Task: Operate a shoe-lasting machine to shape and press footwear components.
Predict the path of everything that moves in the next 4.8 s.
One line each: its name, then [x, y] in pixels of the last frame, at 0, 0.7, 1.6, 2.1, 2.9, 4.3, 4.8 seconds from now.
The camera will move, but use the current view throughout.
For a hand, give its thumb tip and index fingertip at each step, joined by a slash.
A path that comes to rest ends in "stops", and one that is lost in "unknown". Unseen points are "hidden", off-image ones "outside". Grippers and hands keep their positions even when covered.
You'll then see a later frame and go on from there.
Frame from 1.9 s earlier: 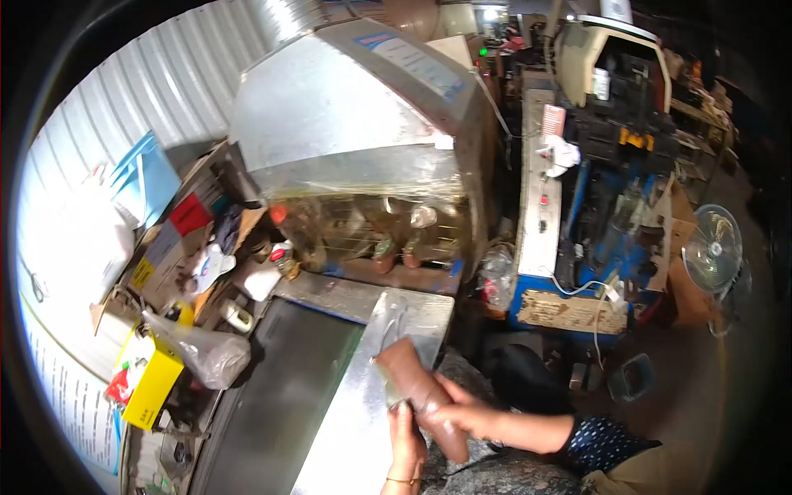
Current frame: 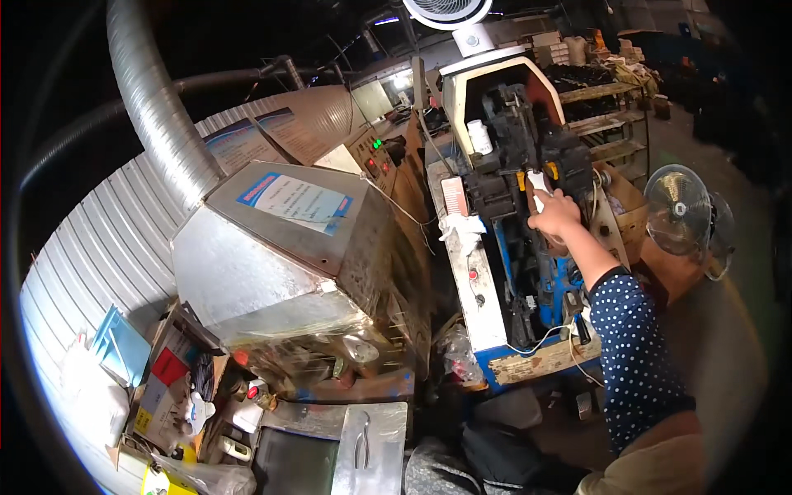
brown leather shoe on a last: [544, 208] [542, 196] [550, 182] [539, 193] [553, 205] [342, 407] [368, 358]
left hand: outside outside outside/[487, 490] [508, 482]/[525, 464] outside/[521, 484] outside outside
right hand: [534, 224]/[540, 189] [534, 216]/[539, 184] [529, 202]/[533, 190] [528, 203]/[535, 186] [547, 240]/[547, 209] [326, 408]/[334, 398] outside

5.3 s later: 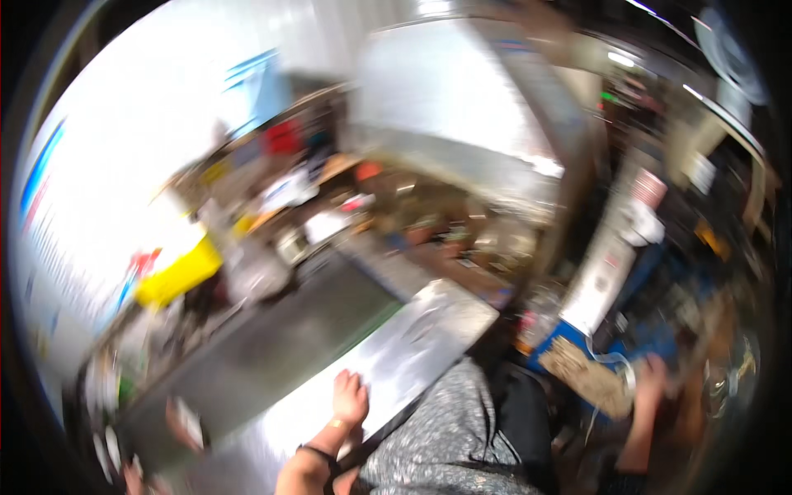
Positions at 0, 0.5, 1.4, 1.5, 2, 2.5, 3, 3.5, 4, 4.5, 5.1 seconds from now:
brown leather shoe on a last: [186, 423] [186, 423] [216, 384] [226, 374] [418, 419] outside [460, 442] [443, 429] [449, 413] [438, 411] [510, 393]
left hand: [365, 389]/[357, 376] [258, 437]/[238, 429] [210, 386]/[207, 390] [215, 383]/[211, 388] [387, 438]/[390, 425] outside/[500, 440] [464, 398]/[463, 383] [454, 407]/[450, 395] [428, 373]/[448, 371] [442, 419]/[427, 408] [457, 409]/[467, 390]
right hand: [645, 368]/[651, 359] [635, 359]/[649, 354] [608, 425]/[617, 409] [584, 413]/[589, 397] [419, 433]/[440, 397] outside [485, 434]/[484, 443] [461, 431]/[470, 434] [468, 434]/[474, 418] [455, 425]/[470, 403] [530, 417]/[519, 385]

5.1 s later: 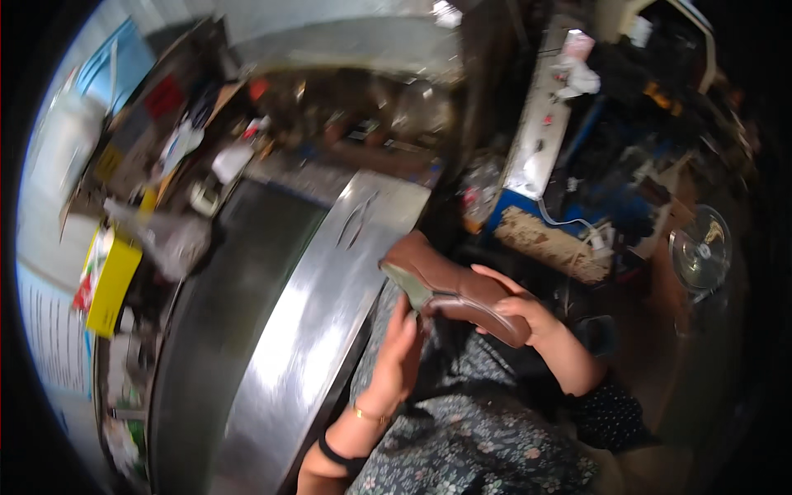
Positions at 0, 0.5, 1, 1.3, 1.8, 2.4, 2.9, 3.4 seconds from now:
brown leather shoe on a last: [453, 288] [675, 154] [672, 152] [662, 143] [659, 128] [664, 114] [664, 117] [667, 111]
left hand: [406, 318]/[415, 289] [430, 352]/[426, 336] [438, 346]/[436, 330] [447, 333]/[445, 318] [446, 337]/[445, 324] [440, 336]/[438, 322] [439, 341]/[439, 325] [437, 341]/[433, 326]
right hand: [497, 306]/[475, 270] [666, 174]/[678, 149] [659, 181]/[672, 157] [643, 173]/[658, 150] [637, 149]/[654, 128] [644, 131]/[658, 111] [643, 130]/[659, 110] [650, 117]/[661, 101]

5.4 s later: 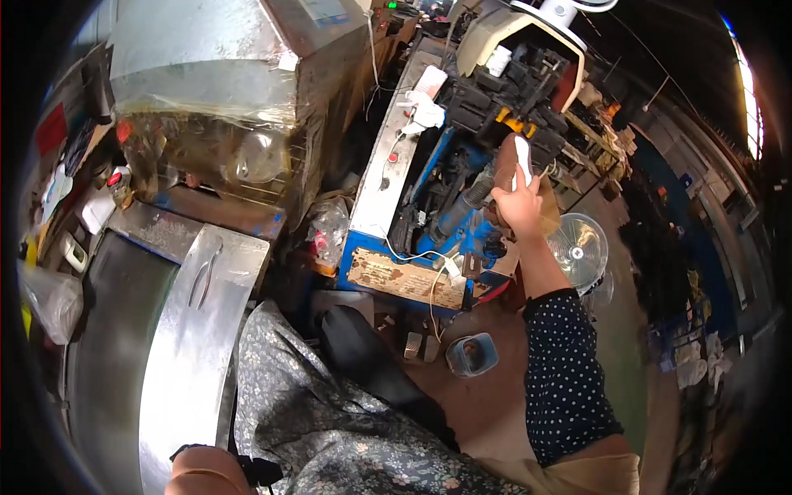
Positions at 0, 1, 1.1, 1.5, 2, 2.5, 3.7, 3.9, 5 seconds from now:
brown leather shoe on a last: [514, 173] [304, 341] [319, 382] [283, 329] [247, 203] stops
right hand: [497, 191]/[521, 164] [381, 364]/[367, 297] [359, 369]/[329, 341] [313, 318]/[301, 311] [239, 342]/[234, 329] [259, 384]/[249, 374] [290, 271]/[290, 266] [393, 98]/[390, 90] [423, 70]/[436, 65]

